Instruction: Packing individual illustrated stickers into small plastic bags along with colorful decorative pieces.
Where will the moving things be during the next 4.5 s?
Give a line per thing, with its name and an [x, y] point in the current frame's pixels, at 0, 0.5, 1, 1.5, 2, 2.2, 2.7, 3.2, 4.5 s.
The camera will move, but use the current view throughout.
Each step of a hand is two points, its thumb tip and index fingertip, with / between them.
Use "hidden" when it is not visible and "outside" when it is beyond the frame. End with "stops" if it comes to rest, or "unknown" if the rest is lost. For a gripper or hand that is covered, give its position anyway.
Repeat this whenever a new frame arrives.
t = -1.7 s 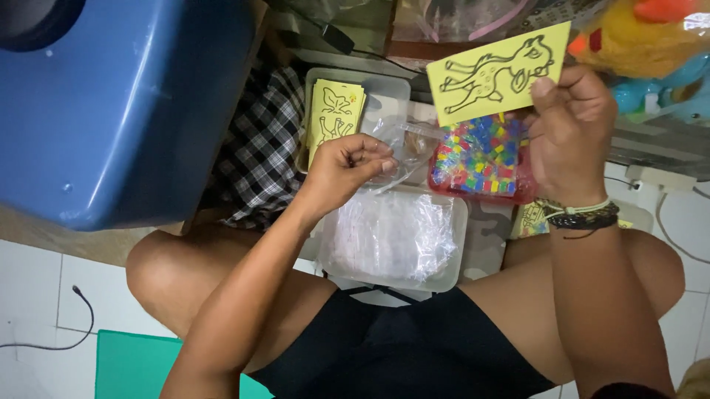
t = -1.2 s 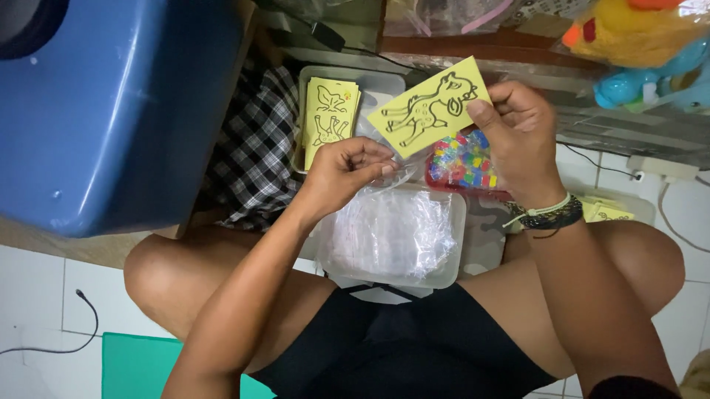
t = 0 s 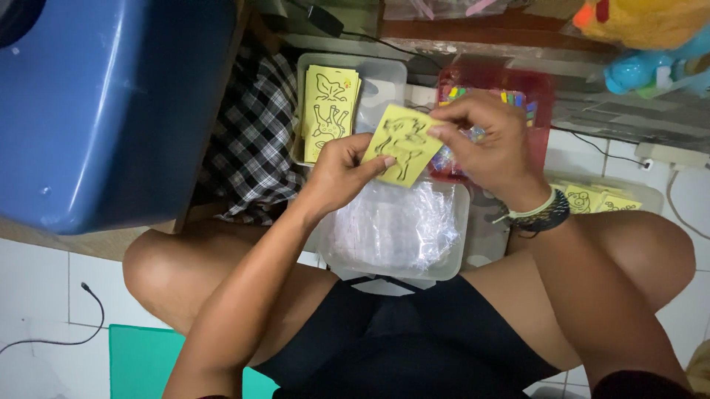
yellow deer sticker card: [404, 146] [382, 178] [379, 161] [367, 142] [365, 142] [368, 142] [382, 151] [393, 158] [394, 160]
small clear plastic bag: [397, 157] [385, 167] [385, 142] [371, 122] [371, 124] [373, 122] [388, 129] [400, 140] [401, 147]
strip of colorful pieces: hidden hidden hidden hidden hidden hidden [481, 108] [425, 118] [414, 136]
left hand: [389, 162]/[393, 156] [387, 155]/[391, 141] [375, 153]/[377, 143] [365, 133]/[360, 124] [364, 134]/[359, 125] [366, 132]/[362, 121] [377, 147]/[378, 142] [385, 158]/[386, 147] [389, 160]/[393, 146]
right hand: [428, 132]/[431, 118] [410, 165]/[408, 156] [474, 100]/[474, 94] [459, 149]/[464, 138] [461, 141]/[458, 139] [477, 128]/[471, 125] [479, 120]/[482, 109] [429, 133]/[427, 115] [425, 143]/[425, 140]

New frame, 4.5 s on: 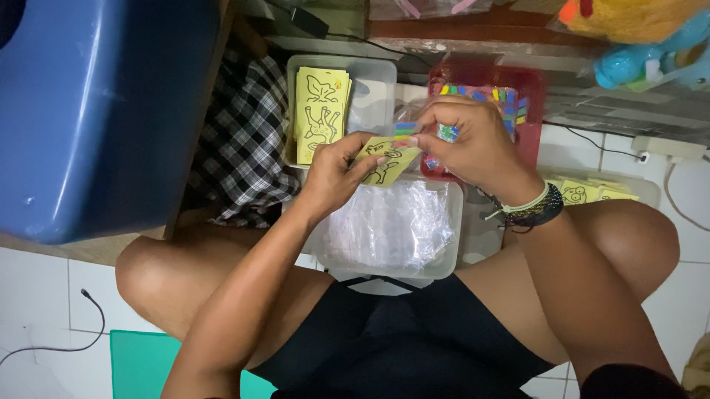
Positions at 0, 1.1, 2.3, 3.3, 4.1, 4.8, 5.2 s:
yellow deer sticker card: [386, 160] [388, 161] [389, 154] [337, 113] [377, 141] [395, 158] [390, 159]
small clear plastic bag: [393, 146] [396, 147] [396, 136] [334, 92] [381, 121] [402, 140] [399, 141]
strip of colorful pieces: [405, 135] [420, 139] [403, 168] [363, 125] [388, 155] [402, 170] [401, 176]
wooden toothpick: hidden hidden hidden hidden [488, 68] [413, 126] [396, 139]
left hand: [381, 159]/[385, 145] [381, 160]/[388, 149] [376, 156]/[382, 142] [328, 113]/[324, 105] [364, 144]/[364, 139] [380, 162]/[386, 150] [383, 161]/[387, 148]
right hand: [415, 142]/[416, 139] [422, 151]/[426, 147] [426, 126]/[420, 113] [411, 139]/[415, 137] [486, 75]/[504, 42] [416, 120]/[412, 108] [400, 127]/[401, 121]

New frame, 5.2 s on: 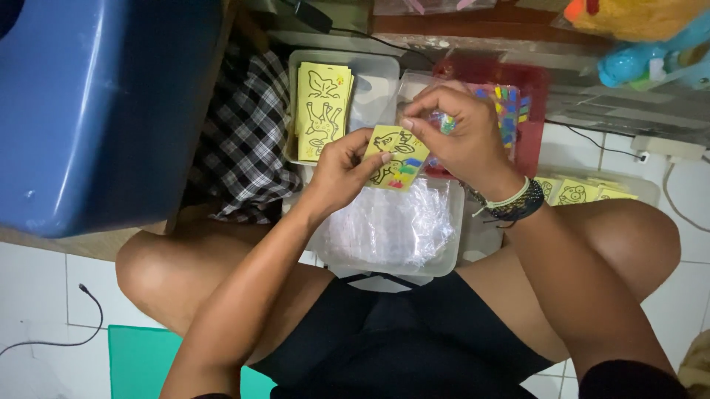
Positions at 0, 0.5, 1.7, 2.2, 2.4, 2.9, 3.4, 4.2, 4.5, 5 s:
yellow deer sticker card: [394, 156] [391, 151] [388, 153] [387, 152] [389, 151] [377, 151] [384, 147] [385, 131] [386, 128] [393, 121]
small clear plastic bag: [403, 137] [398, 132] [396, 131] [390, 130] [392, 131] [379, 145] [384, 147] [388, 131] [389, 128] [396, 121]
strip of colorful pieces: [405, 173] [400, 167] [399, 165] [398, 168] [398, 169] [387, 164] [396, 155] [400, 149] [402, 145] [411, 138]
left hand: [386, 158]/[391, 145] [379, 151]/[385, 138] [377, 144]/[382, 136] [365, 134]/[353, 96] [377, 143]/[372, 100] [366, 137]/[368, 112] [365, 133]/[364, 132] [360, 133]/[358, 130] [361, 130]/[357, 128] [363, 138]/[366, 123]
right hand: [405, 123]/[406, 117] [430, 109]/[432, 70] [423, 115]/[442, 72] [428, 111]/[439, 136] [430, 103]/[430, 125] [412, 134]/[406, 109] [419, 125]/[419, 119] [410, 122]/[417, 118] [414, 119]/[421, 115] [420, 111]/[428, 109]

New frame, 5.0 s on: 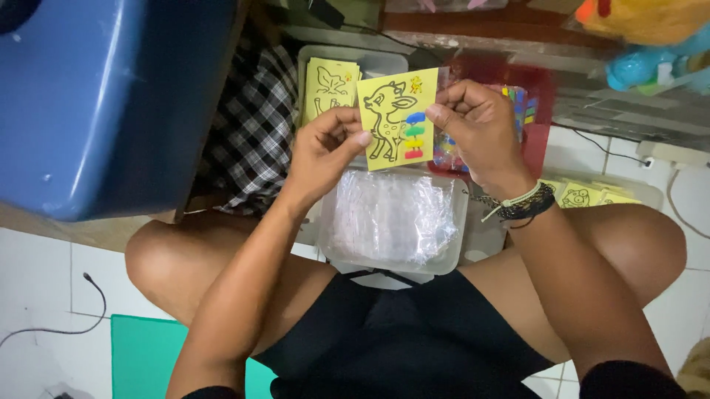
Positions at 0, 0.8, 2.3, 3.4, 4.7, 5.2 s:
yellow deer sticker card: [398, 119] [672, 116] [562, 251] hidden hidden hidden
small clear plastic bag: [401, 119] [672, 117] [562, 251] hidden hidden hidden
strip of colorful pieces: [415, 136] [661, 154] hidden hidden hidden hidden
small clear plastic bag: hidden hidden hidden [381, 155] [374, 115] [379, 143]
left hand: [368, 134]/[370, 120] [398, 216]/[406, 197] [397, 219]/[400, 212] [359, 161]/[360, 139] [368, 149]/[359, 113] [370, 156]/[372, 144]
right hand: [425, 109]/[433, 107] [685, 124]/[697, 131] [567, 262]/[573, 256] [405, 131]/[404, 124] [401, 131]/[402, 135] [383, 163]/[389, 118]

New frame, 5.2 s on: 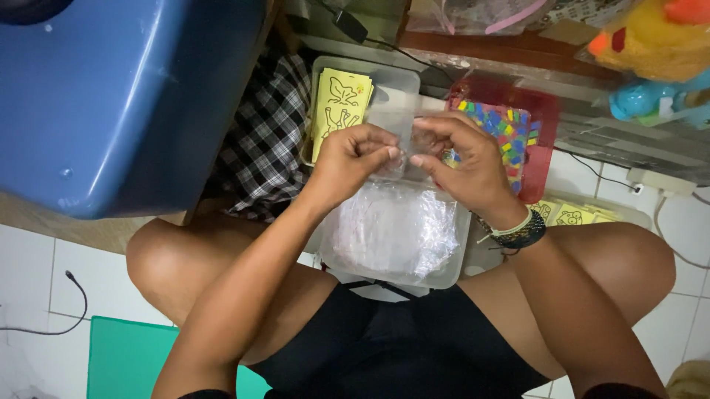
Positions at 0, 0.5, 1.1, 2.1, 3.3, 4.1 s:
small clear plastic bag: [404, 142] [394, 128] [330, 99] [391, 140] [404, 159] [409, 151]
yellow deer sticker card: [336, 122] [336, 130] [336, 137] [485, 98] [434, 134] [397, 170]
left hand: [393, 154]/[395, 142] [376, 131]/[378, 117] [319, 91]/[319, 75] [385, 151]/[389, 140] [401, 167]/[406, 160] [402, 155]/[406, 141]
right hand: [407, 160]/[417, 118] [438, 130]/[437, 110] [347, 133]/[341, 108] [523, 99]/[522, 98] [473, 116]/[465, 89] [424, 156]/[425, 147]

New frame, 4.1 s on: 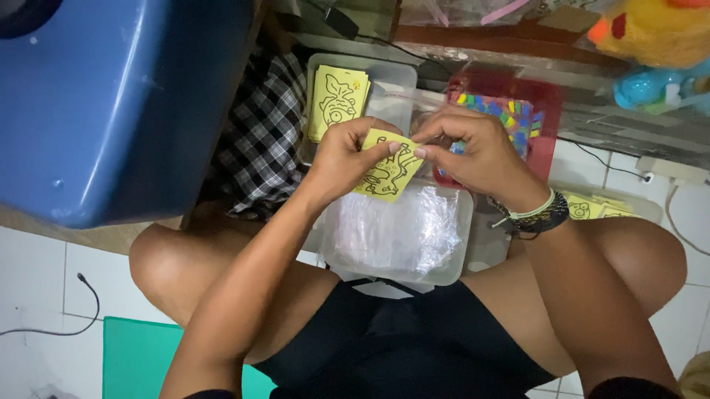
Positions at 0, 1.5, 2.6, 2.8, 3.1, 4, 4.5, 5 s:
small clear plastic bag: [399, 146] [404, 139] [397, 152] [395, 154] [391, 160] [393, 170] [397, 158] [400, 147]
yellow deer sticker card: [388, 166] [395, 160] [396, 156] [395, 156] [391, 162] [391, 174] [400, 155] [402, 143]
left hand: [393, 151]/[397, 137] [383, 141]/[396, 117] [375, 137]/[379, 119] [373, 137]/[377, 124] [371, 136]/[372, 127] [378, 141]/[381, 134] [381, 150]/[384, 136] [382, 152]/[379, 128]
right hand: [414, 151]/[415, 142] [443, 114]/[436, 120] [428, 134]/[426, 118] [425, 138]/[423, 125] [420, 140]/[422, 130] [419, 147]/[416, 138] [426, 136]/[426, 125] [429, 129]/[430, 108]

